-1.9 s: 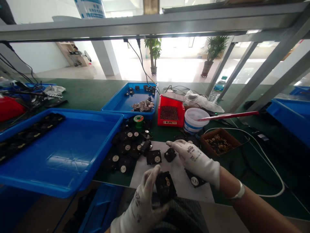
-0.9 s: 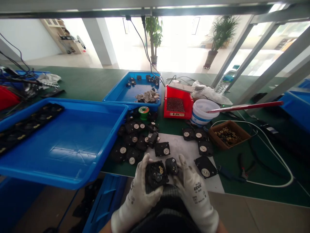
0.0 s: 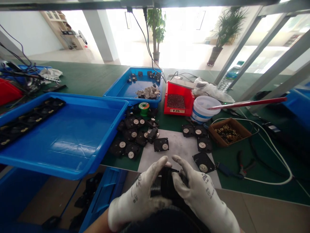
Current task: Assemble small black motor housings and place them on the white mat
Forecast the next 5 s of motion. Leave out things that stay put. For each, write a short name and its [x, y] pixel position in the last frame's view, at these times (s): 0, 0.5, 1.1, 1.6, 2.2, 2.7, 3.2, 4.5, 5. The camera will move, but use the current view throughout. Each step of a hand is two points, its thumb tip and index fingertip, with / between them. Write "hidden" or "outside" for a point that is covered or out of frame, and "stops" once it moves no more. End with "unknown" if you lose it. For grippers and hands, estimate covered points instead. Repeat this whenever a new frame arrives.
black square motor housing: [167, 182] [170, 187] [171, 187] [168, 185] [168, 187] [169, 168] [178, 178] [178, 189] [178, 185]
blue connector with white cable: [225, 170] [225, 170] [225, 170] [225, 170] [225, 170] [224, 168] [234, 179] [197, 183] [198, 183]
left hand: [170, 204]/[164, 158] [170, 210]/[170, 161] [172, 211]/[172, 163] [161, 193]/[169, 168] [164, 191]/[172, 171] [166, 167]/[167, 159] [180, 181]/[176, 174] [182, 192]/[180, 172] [185, 191]/[183, 169]
right hand: [176, 171]/[173, 157] [178, 177]/[174, 161] [178, 182]/[174, 164] [174, 187]/[172, 179] [172, 195]/[169, 188] [228, 170]/[226, 163] [243, 187]/[232, 180] [185, 194]/[186, 170] [186, 191]/[185, 183]

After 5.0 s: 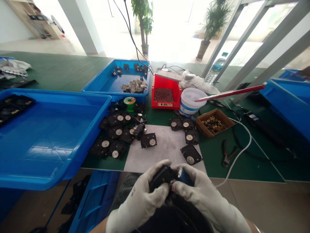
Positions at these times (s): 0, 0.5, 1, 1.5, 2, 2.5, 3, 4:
black square motor housing: [164, 180] [169, 180] [167, 178] [168, 175] [163, 173] [166, 181] [166, 182] [166, 183]
blue connector with white cable: [185, 176] [186, 174] [187, 176] [185, 170] [198, 165] [187, 184] [180, 185] [183, 186]
left hand: [171, 186]/[170, 163] [168, 183]/[173, 163] [168, 181]/[173, 171] [164, 181]/[167, 162] [168, 180]/[166, 159] [169, 181]/[167, 166] [171, 184]/[170, 169] [172, 187]/[172, 172]
right hand: [171, 185]/[171, 177] [173, 180]/[173, 169] [173, 175]/[173, 170] [173, 170]/[171, 164] [186, 169]/[181, 153] [190, 170]/[181, 164] [185, 170]/[176, 166] [185, 172]/[176, 165]

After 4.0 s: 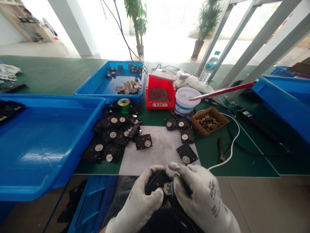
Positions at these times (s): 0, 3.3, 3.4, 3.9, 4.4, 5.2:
black square motor housing: [161, 186] [151, 167] [155, 170] [159, 175] [154, 175] [151, 165]
blue connector with white cable: [176, 188] [177, 170] [175, 173] [175, 177] [170, 175] [166, 160]
left hand: [167, 189]/[167, 173] [153, 168]/[153, 154] [156, 172]/[155, 157] [161, 179]/[160, 162] [156, 176]/[155, 161] [151, 166]/[150, 152]
right hand: [179, 173]/[169, 167] [179, 171]/[174, 167] [176, 170]/[170, 167] [173, 174]/[171, 175] [171, 170]/[166, 169] [168, 159]/[167, 151]

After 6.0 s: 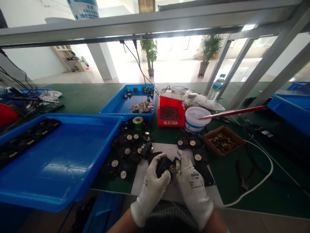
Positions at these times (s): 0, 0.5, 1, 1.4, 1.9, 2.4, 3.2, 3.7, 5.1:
black square motor housing: [166, 168] [162, 163] [162, 157] [163, 157] [164, 182] [166, 187] [165, 188] [166, 187] [169, 193]
blue connector with white cable: [178, 164] [178, 156] [179, 146] [180, 149] [181, 184] [182, 191] [182, 191] [181, 190] hidden
left hand: [167, 171]/[166, 156] [165, 165]/[163, 151] [165, 156]/[161, 144] [165, 156]/[161, 144] [168, 185]/[167, 167] [168, 189]/[169, 171] [168, 190]/[168, 174] [169, 189]/[168, 173] [174, 195]/[172, 176]
right hand: [180, 161]/[176, 149] [181, 158]/[174, 148] [180, 146]/[177, 140] [182, 147]/[178, 141] [180, 177]/[175, 176] [180, 185]/[176, 180] [180, 184]/[175, 186] [179, 182]/[176, 183] unknown

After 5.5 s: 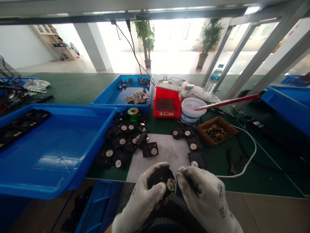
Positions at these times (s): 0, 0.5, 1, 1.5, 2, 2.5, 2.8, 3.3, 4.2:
black square motor housing: [163, 181] [163, 182] [162, 180] [161, 181] [159, 179] [158, 178] stops
blue connector with white cable: [180, 187] [179, 186] [178, 185] [178, 185] [178, 184] [175, 182] [176, 180] stops
left hand: [166, 183]/[167, 166] [166, 183]/[167, 165] [165, 183]/[167, 165] [165, 181]/[166, 167] [164, 179]/[163, 166] stops
right hand: [180, 172]/[178, 179] [177, 173]/[178, 180] [176, 172]/[177, 181] [176, 173]/[177, 183] [175, 172]/[176, 183] stops

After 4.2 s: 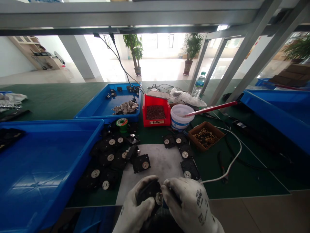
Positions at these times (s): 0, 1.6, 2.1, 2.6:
black square motor housing: [151, 194] [152, 206] [148, 197] [143, 185]
blue connector with white cable: [166, 199] [205, 181] hidden hidden
left hand: [156, 197]/[156, 179] [160, 197]/[172, 192] [155, 189]/[160, 187] [141, 181]/[151, 170]
right hand: [166, 186]/[166, 192] [149, 218]/[165, 208] [145, 203]/[155, 195] [141, 194]/[152, 191]

